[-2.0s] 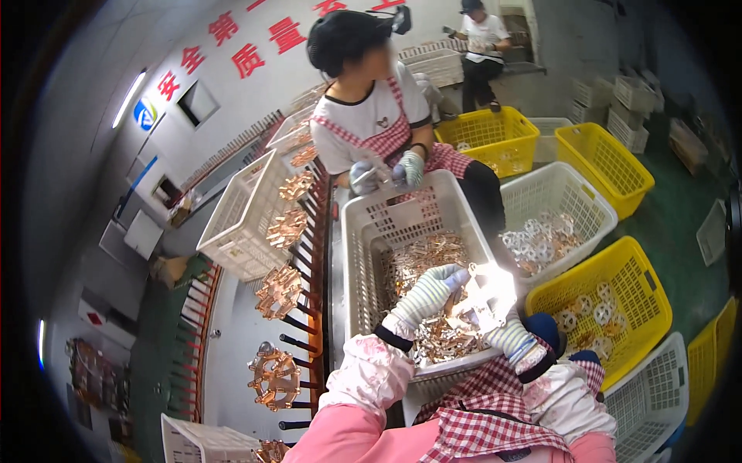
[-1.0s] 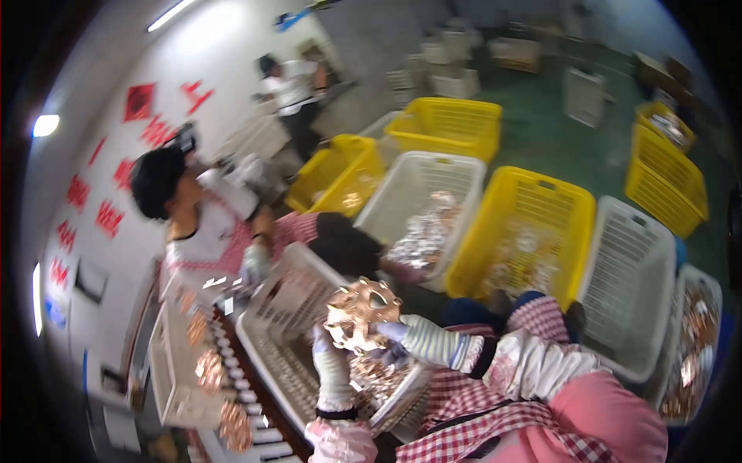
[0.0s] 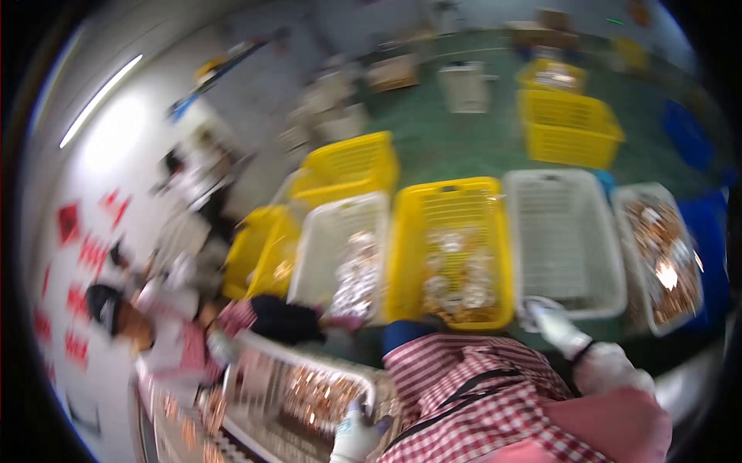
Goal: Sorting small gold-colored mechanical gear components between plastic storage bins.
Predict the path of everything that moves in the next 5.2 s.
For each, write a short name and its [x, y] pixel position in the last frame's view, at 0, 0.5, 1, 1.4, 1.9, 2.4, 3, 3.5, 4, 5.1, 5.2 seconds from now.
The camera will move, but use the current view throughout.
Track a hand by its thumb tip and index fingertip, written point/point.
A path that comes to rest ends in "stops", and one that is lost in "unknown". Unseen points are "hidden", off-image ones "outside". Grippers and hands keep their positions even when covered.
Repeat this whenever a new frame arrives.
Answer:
white perforated basket of small copper parts: [299, 396] [309, 418] [336, 417] [409, 439] outside outside outside outside [516, 458] [495, 452] [493, 449]
left hand: [382, 412]/[364, 396] [372, 458]/[352, 456] outside outside [586, 426]/[565, 446] [499, 436]/[486, 455] [537, 434]/[527, 453] [605, 438]/[603, 449] [609, 426]/[609, 436] [614, 437]/[609, 448] [614, 435]/[608, 447]
right hand: [532, 300]/[524, 299] [505, 300]/[497, 301] [556, 269]/[549, 272] [580, 278]/[574, 281] [537, 382]/[503, 388] [490, 424]/[481, 413] [545, 417]/[534, 413] [591, 403]/[581, 399] [585, 405]/[578, 402] [574, 406]/[568, 399] [573, 406]/[566, 398]

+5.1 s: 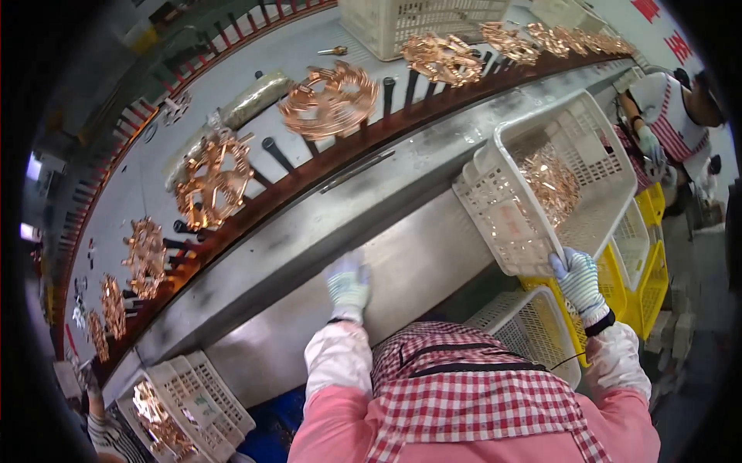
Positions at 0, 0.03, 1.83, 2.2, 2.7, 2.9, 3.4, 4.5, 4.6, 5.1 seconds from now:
left hand: [359, 277]/[349, 262] [356, 279]/[346, 264] [571, 301]/[604, 301] [587, 353]/[587, 340] [436, 285]/[434, 283] [428, 277]/[425, 277] [438, 256]/[433, 257] [419, 279]/[414, 280] [416, 271]/[411, 272] [427, 259]/[419, 259]
right hand: [554, 259]/[559, 261] [554, 257]/[559, 261] [561, 341]/[608, 311] [601, 388]/[601, 359] [474, 410]/[468, 408] [458, 412]/[451, 409] [446, 407]/[438, 402] [459, 420]/[451, 415] [463, 417]/[454, 412] [473, 409]/[466, 403]

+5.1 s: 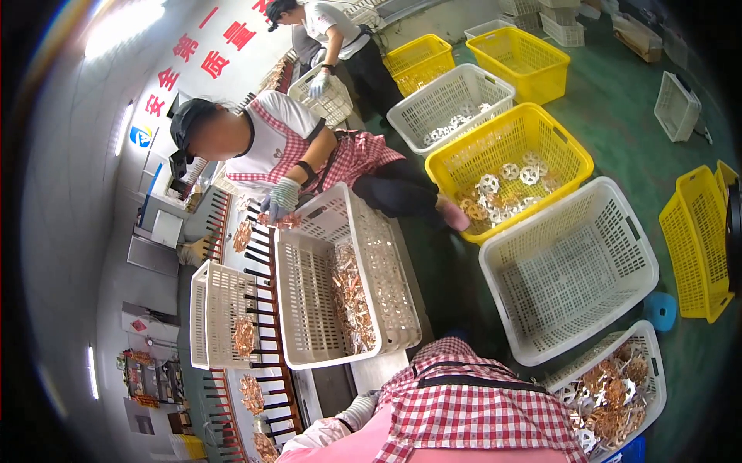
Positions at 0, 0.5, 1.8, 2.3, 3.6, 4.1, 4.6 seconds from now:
white perforated basket of small copper parts: [344, 278] [344, 278] [344, 278] [350, 280] [341, 311] [339, 280] [339, 280]
round copper-colored disc with clip-on parts: hidden hidden [230, 284] [215, 281] [288, 269] [355, 286] [356, 288]
left hand: [372, 393]/[376, 393] [338, 389]/[337, 389] [260, 258]/[275, 249] [229, 284]/[241, 270] [264, 243]/[287, 230] [327, 276]/[350, 266] [331, 275]/[329, 264]
right hand: [533, 380]/[528, 381] [525, 371]/[519, 371] [536, 382]/[538, 377] [393, 334]/[389, 325] [356, 326]/[358, 313] [374, 290]/[366, 270] [397, 272]/[377, 272]

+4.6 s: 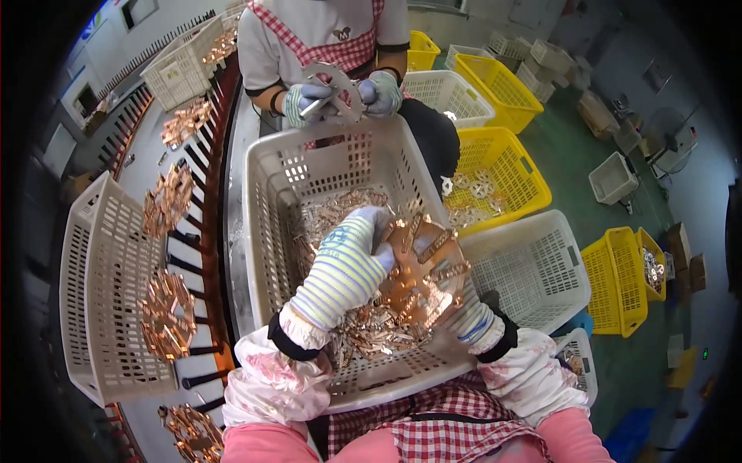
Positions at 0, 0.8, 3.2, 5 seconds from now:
round copper-colored disc with clip-on parts: [422, 269] [427, 292] [421, 342] [428, 327]
left hand: [383, 244]/[378, 224] [388, 274]/[381, 268] [440, 315]/[451, 292] [415, 298]/[435, 273]
right hand: [443, 253]/[412, 251] [428, 285]/[411, 265] [410, 360]/[393, 343] [413, 312]/[397, 304]

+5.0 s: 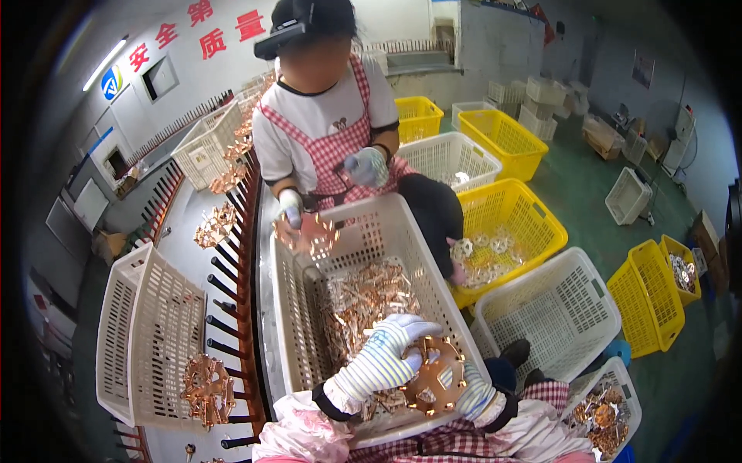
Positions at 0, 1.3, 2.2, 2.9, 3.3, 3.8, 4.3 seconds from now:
round copper-colored disc with clip-on parts: [434, 374] [530, 330] [461, 352] hidden hidden hidden hidden
round copper-colored disc with clip-on parts: hidden hidden [220, 233] [220, 233] [220, 233] [247, 212] [427, 366]
left hand: [418, 348]/[435, 326] [370, 313]/[372, 303] [403, 327]/[401, 323] [288, 276]/[294, 267] [224, 241]/[244, 241] [239, 254]/[263, 254] [382, 341]/[393, 318]
right hand: [426, 364]/[413, 357] [557, 334]/[535, 318] [445, 372]/[436, 357] [416, 379]/[410, 362] [414, 380]/[411, 367] [404, 358]/[404, 327] [432, 341]/[421, 336]

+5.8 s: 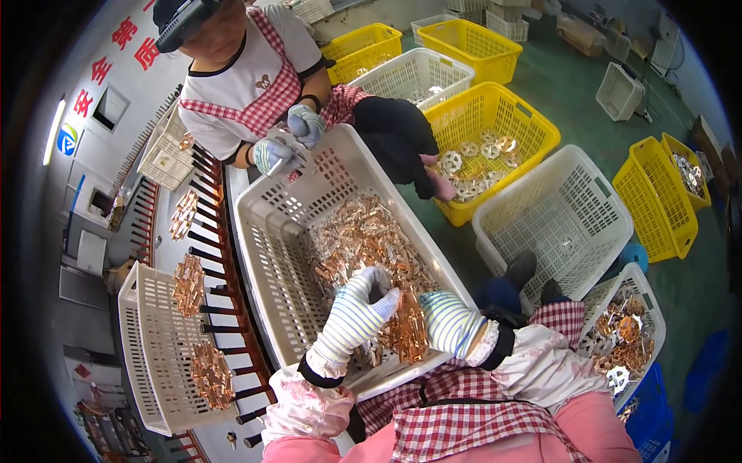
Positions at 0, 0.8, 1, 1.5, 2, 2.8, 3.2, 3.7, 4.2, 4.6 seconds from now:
round copper-colored disc with clip-on parts: [405, 325] [404, 337] [403, 327] [403, 321] [409, 330] [397, 342] [403, 339] [409, 315] [410, 330] [412, 335]
left hand: [396, 292]/[386, 296] [377, 290]/[376, 286] [357, 277]/[356, 269] [394, 294]/[386, 281] [388, 283]/[382, 274] [362, 273]/[358, 252] [407, 306]/[406, 292] [381, 287]/[378, 281] [394, 294]/[381, 290] [392, 295]/[380, 294]
right hand: [418, 322]/[421, 318] [416, 348]/[417, 340] [415, 338]/[423, 334] [417, 323]/[410, 304] [418, 337]/[415, 318] [407, 353]/[406, 342] [406, 354]/[401, 328] [408, 340]/[408, 323] [416, 343]/[420, 330] [413, 344]/[415, 334]

